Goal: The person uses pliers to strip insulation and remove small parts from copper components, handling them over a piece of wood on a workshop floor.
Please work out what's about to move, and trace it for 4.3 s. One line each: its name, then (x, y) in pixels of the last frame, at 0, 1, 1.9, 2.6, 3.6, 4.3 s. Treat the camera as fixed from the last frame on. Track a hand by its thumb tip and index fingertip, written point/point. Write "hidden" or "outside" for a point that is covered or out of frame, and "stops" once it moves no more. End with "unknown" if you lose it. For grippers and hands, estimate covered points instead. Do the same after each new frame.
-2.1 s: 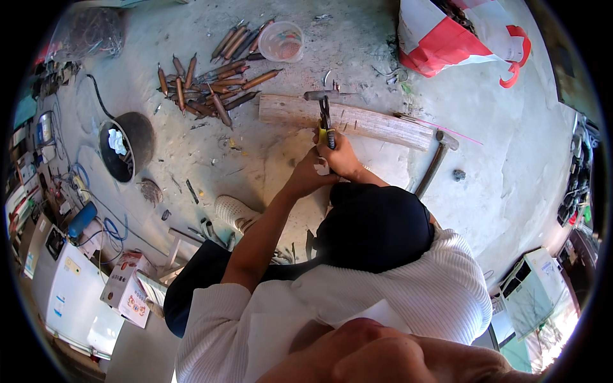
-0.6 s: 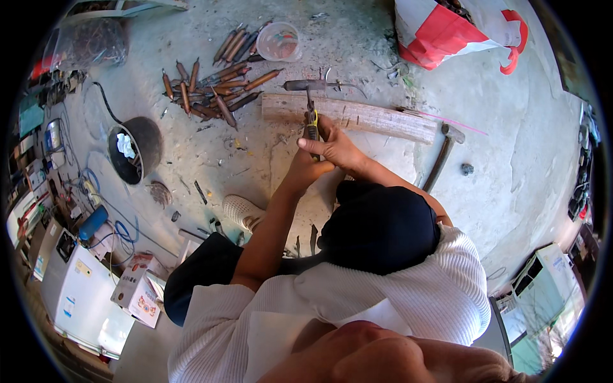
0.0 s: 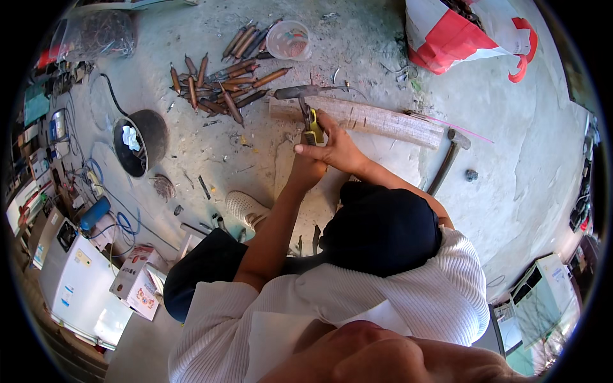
yellow and black pliers: (310, 123) (314, 122) (309, 115) (323, 118) (342, 122) (343, 130)
dark copper filter tube with thin tail: (298, 91) (311, 88) (279, 85) (298, 96) (337, 97) (334, 107)
left hand: (327, 154)/(323, 134) (325, 151)/(322, 132) (333, 137)/(331, 117) (347, 142)/(331, 119) (363, 143)/(346, 125) (360, 145)/(351, 140)
right hand: (298, 151)/(307, 114) (305, 152)/(310, 127) (316, 173)/(333, 101) (326, 153)/(339, 108) (336, 153)/(333, 139) (340, 156)/(338, 140)

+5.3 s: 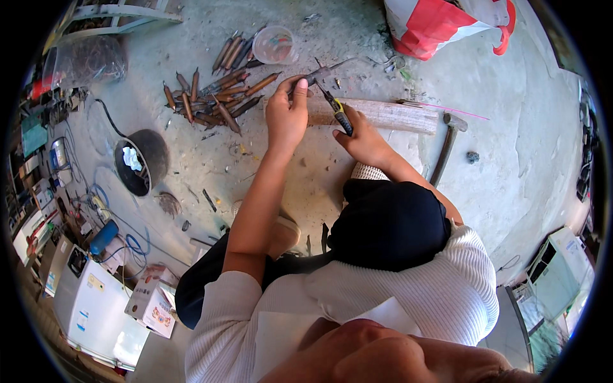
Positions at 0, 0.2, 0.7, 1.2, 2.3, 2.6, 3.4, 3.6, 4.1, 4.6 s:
yellow and black pliers: (336, 106) (333, 110) (335, 112) (339, 112) (339, 120) (340, 121) (337, 120) (337, 120) (330, 129) (328, 133)
dark copper filter tube with thin tail: (312, 78) (305, 75) (310, 75) (313, 76) (323, 86) (322, 88) (318, 95) (319, 97) (313, 104) (313, 106)
left hand: (305, 81)/(304, 81) (296, 80)/(303, 84) (301, 79)/(305, 84) (308, 83)/(302, 79) (319, 91)/(313, 86) (316, 92)/(311, 90) (359, 132)/(355, 133) (362, 134)/(357, 135) (349, 133)/(348, 132) (345, 129)/(342, 143)
right hand: (337, 129)/(342, 105) (335, 138)/(335, 116) (336, 140)/(335, 132) (337, 137)/(337, 130) (336, 145)/(339, 147) (335, 147)/(340, 148) (340, 144)/(338, 131) (342, 147)/(341, 131) (333, 169)/(339, 148) (327, 167)/(340, 149)

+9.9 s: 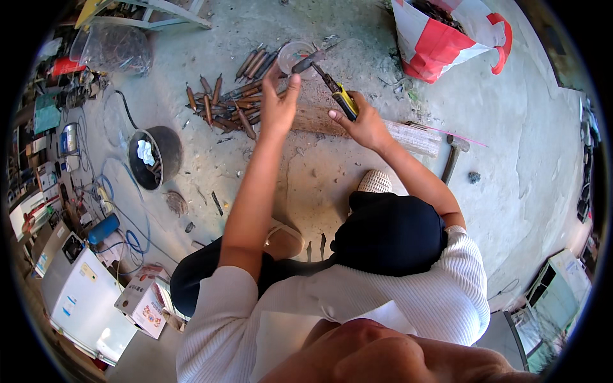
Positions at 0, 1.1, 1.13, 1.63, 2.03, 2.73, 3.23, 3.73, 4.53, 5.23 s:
yellow and black pliers: (336, 91) (324, 70) (324, 70) (330, 59) (332, 66) (314, 65) (314, 65) (315, 64) (319, 63) (330, 56)
dark copper filter tube with thin tail: (307, 62) (293, 43) (292, 43) (273, 36) (276, 42) (277, 43) (280, 43) (283, 42) (286, 39) (294, 35)
left hand: (299, 76)/(281, 68) (287, 51)/(283, 45) (287, 51)/(284, 45) (264, 39)/(272, 46) (275, 37)/(295, 37) (279, 49)/(285, 55) (279, 47)/(285, 56) (281, 46)/(288, 52) (282, 43)/(288, 42) (292, 42)/(293, 33)
right hand: (332, 112)/(348, 97) (335, 96)/(334, 79) (335, 97)/(335, 79) (328, 81)/(330, 81) (331, 61)/(331, 84) (310, 82)/(328, 88) (311, 81)/(330, 89) (312, 81)/(331, 90) (320, 82)/(331, 83) (340, 72)/(342, 61)

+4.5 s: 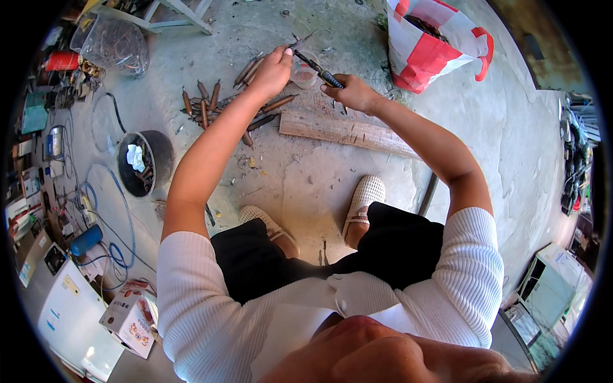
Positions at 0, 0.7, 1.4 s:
right hand: (322, 89)/(330, 92) (339, 81)/(341, 71) (330, 93)/(334, 85)

